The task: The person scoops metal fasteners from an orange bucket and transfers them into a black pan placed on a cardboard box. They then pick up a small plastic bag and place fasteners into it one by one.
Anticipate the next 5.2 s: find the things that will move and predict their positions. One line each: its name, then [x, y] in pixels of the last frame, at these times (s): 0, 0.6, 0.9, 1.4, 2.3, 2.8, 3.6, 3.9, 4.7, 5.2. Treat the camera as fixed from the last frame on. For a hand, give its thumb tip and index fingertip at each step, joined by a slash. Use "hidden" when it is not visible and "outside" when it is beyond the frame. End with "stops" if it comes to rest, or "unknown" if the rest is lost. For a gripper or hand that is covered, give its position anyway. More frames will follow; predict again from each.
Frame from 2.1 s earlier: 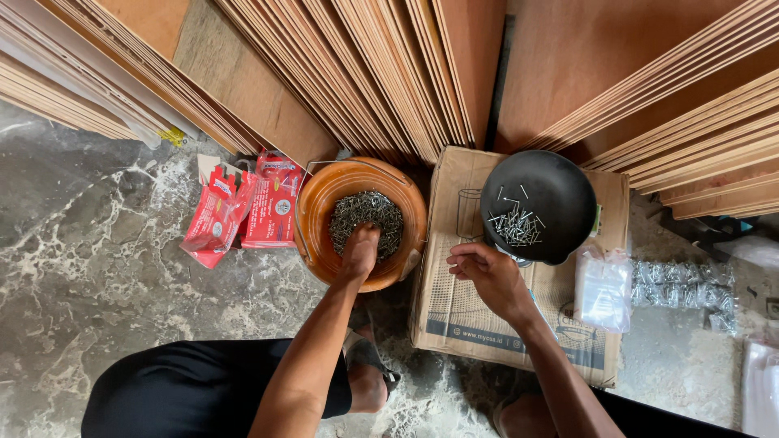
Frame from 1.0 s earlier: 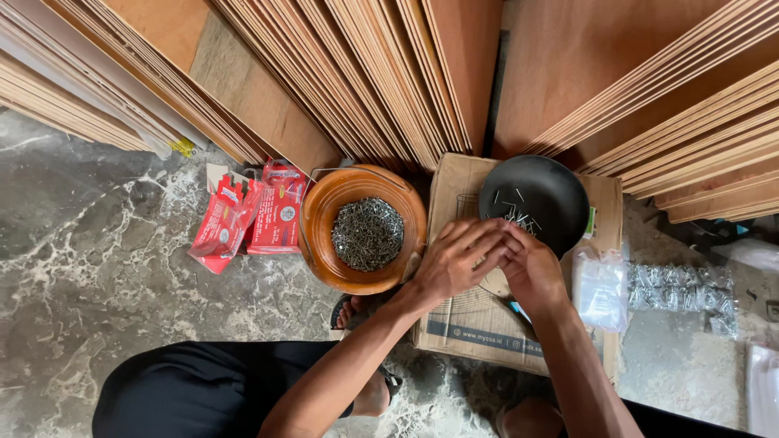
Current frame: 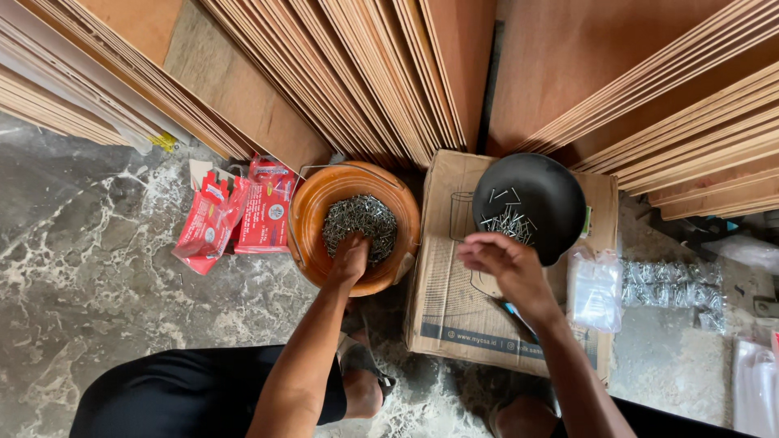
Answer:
small bunch of metal fasteners: hidden hidden hidden hidden [500, 241] [540, 234] hidden hidden hidden hidden
left hand: [360, 255]/[366, 244] [366, 256]/[367, 250] [361, 259]/[366, 247] [371, 251]/[374, 243] [496, 253]/[494, 250] [379, 245]/[382, 237] [367, 259]/[368, 253] [369, 248]/[368, 243] [373, 245]/[366, 240] [371, 239]/[361, 235]
right hand: [477, 251]/[467, 240] [437, 269]/[427, 262] [439, 272]/[429, 266] [445, 279]/[434, 270] [511, 231]/[490, 236] [555, 237]/[545, 223] [476, 275]/[464, 259] [444, 293]/[433, 281] stops

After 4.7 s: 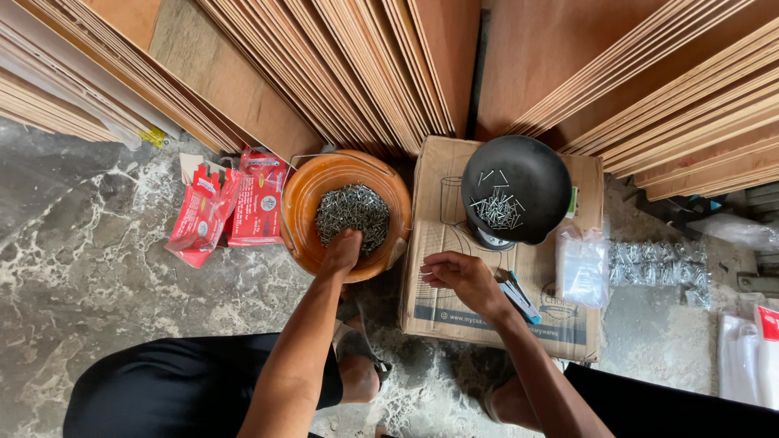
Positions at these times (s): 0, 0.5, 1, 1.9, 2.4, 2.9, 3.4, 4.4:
small clear plastic bag: hidden hidden hidden hidden hidden hidden [601, 269] [545, 278]
left hand: [362, 231]/[356, 228] [360, 226]/[351, 224] [356, 254]/[356, 232] [490, 235]/[491, 225] [580, 282]/[592, 277] [589, 300]/[587, 287] [589, 297]/[587, 270] [529, 294]/[539, 290]
right hand: [436, 270]/[423, 261] [436, 269]/[424, 260] [435, 269]/[423, 260] [511, 208]/[502, 201] [596, 265]/[592, 261] [603, 269]/[602, 271] [601, 270]/[595, 273] [557, 269]/[546, 263]

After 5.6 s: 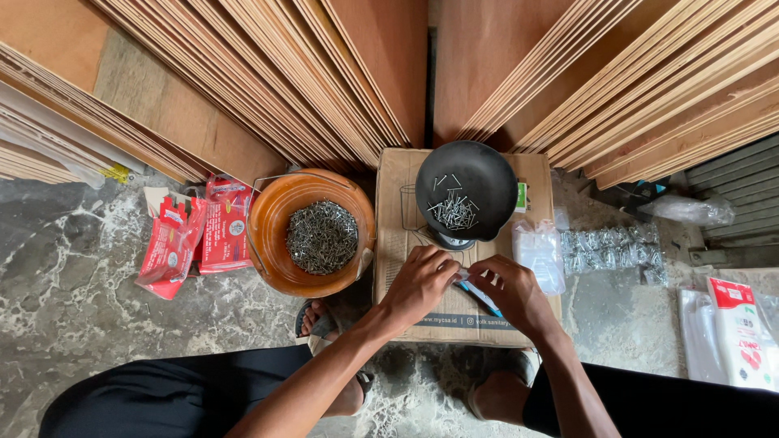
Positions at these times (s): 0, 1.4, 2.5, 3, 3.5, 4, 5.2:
left hand: [453, 274]/[455, 273] [446, 276]/[453, 274] [450, 284]/[463, 281] [447, 282]/[448, 272] [444, 280]/[440, 271] [442, 273]/[438, 273] [450, 249]/[444, 257]
right hand: [473, 281]/[468, 273] [470, 287]/[477, 277] [465, 289]/[463, 281] [470, 287]/[466, 282] [470, 281]/[469, 277] [468, 282]/[468, 289] [475, 267]/[471, 268]

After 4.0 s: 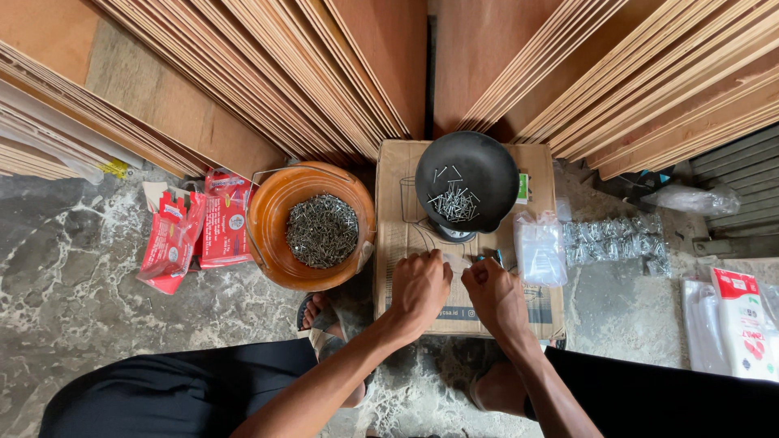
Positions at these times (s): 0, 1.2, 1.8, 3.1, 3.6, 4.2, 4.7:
left hand: [442, 264]/[438, 265] [450, 240]/[444, 248] [442, 265]/[443, 261] [442, 263]/[441, 260] [441, 271]/[441, 271] [447, 269]/[446, 264] [447, 274]/[443, 254]
right hand: [468, 274]/[469, 281] [475, 258]/[471, 259] [455, 266]/[456, 277] [469, 266]/[474, 284] [473, 271]/[477, 282] [467, 270]/[471, 255] [465, 274]/[468, 261]

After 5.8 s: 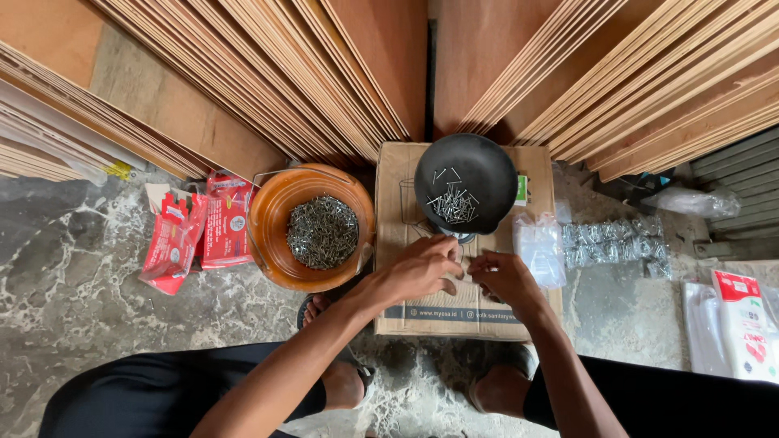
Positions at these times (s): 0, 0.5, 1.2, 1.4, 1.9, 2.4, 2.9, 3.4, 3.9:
pinch of metal fasteners: hidden hidden hidden hidden [457, 205] [482, 226] [480, 251] [478, 252] hidden
left hand: [450, 291]/[450, 282] [445, 266]/[447, 269] [446, 268]/[450, 270] [449, 270]/[454, 272] [442, 269]/[446, 270] [432, 260]/[440, 261] [435, 258]/[443, 259] [436, 261]/[443, 262] [433, 264]/[441, 267]
right hand: [472, 276]/[470, 269] [460, 281]/[456, 271] [463, 209]/[461, 198] [445, 208]/[455, 198] [455, 208]/[461, 201] [464, 232]/[466, 225] [460, 259]/[468, 256] [460, 257]/[459, 258] [456, 217]/[464, 204]

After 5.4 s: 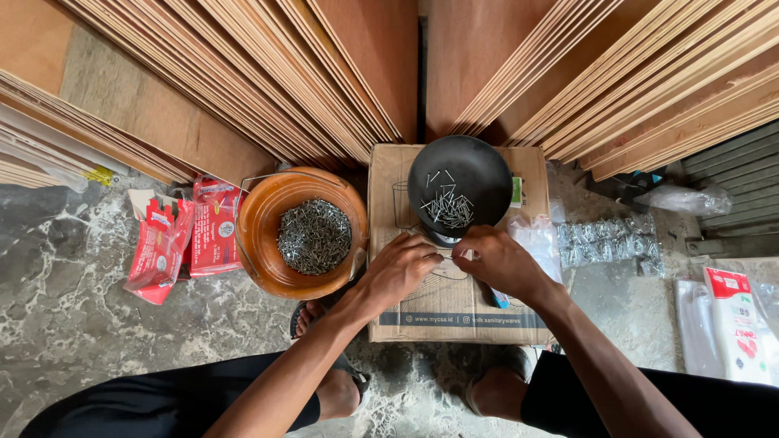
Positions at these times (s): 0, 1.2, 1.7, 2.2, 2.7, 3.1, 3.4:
right hand: [455, 264]/[456, 259] [448, 222]/[452, 218] [457, 213]/[455, 210] [454, 233]/[446, 230] [449, 261]/[441, 251] [451, 256]/[445, 248] [472, 219]/[471, 215]

